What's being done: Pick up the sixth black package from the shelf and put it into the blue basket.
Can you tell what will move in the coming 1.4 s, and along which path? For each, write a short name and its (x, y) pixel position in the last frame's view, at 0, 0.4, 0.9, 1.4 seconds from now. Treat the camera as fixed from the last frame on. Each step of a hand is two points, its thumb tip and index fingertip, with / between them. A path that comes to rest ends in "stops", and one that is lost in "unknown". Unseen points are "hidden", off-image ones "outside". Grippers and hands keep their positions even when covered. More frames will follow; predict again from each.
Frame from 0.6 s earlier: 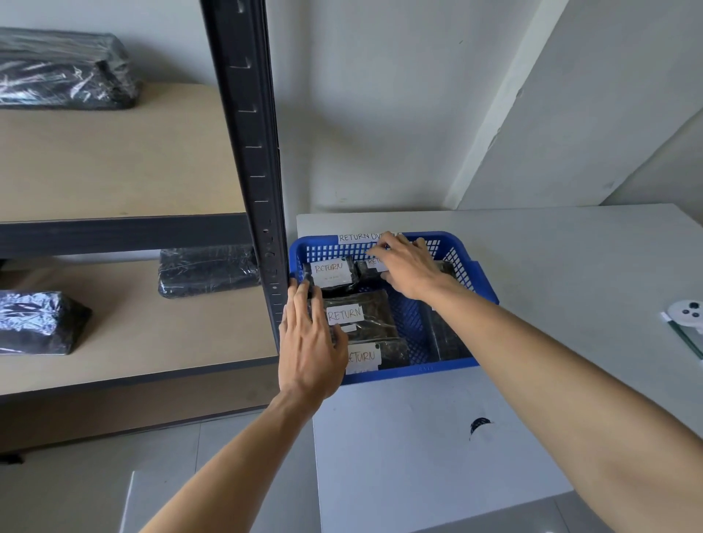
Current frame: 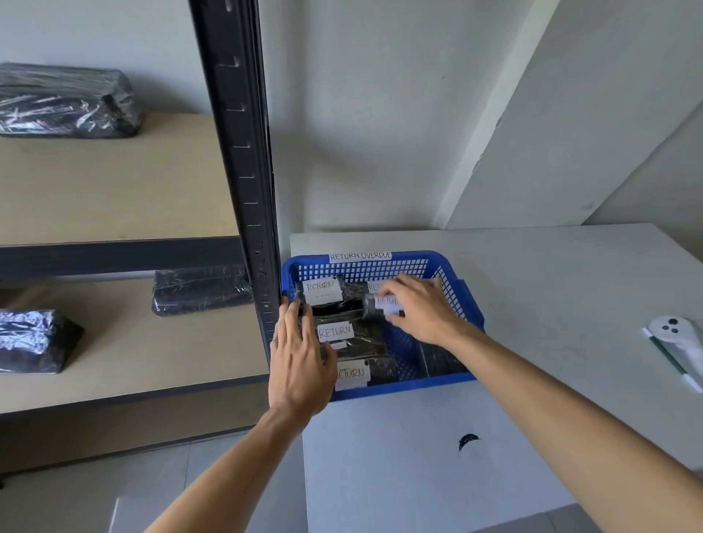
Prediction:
small black package with white label: (398, 304) (406, 313) (411, 308) (412, 321)
right hand: (389, 319)/(382, 292) (380, 319)/(406, 303) (386, 318)/(412, 296) (378, 326)/(402, 320)

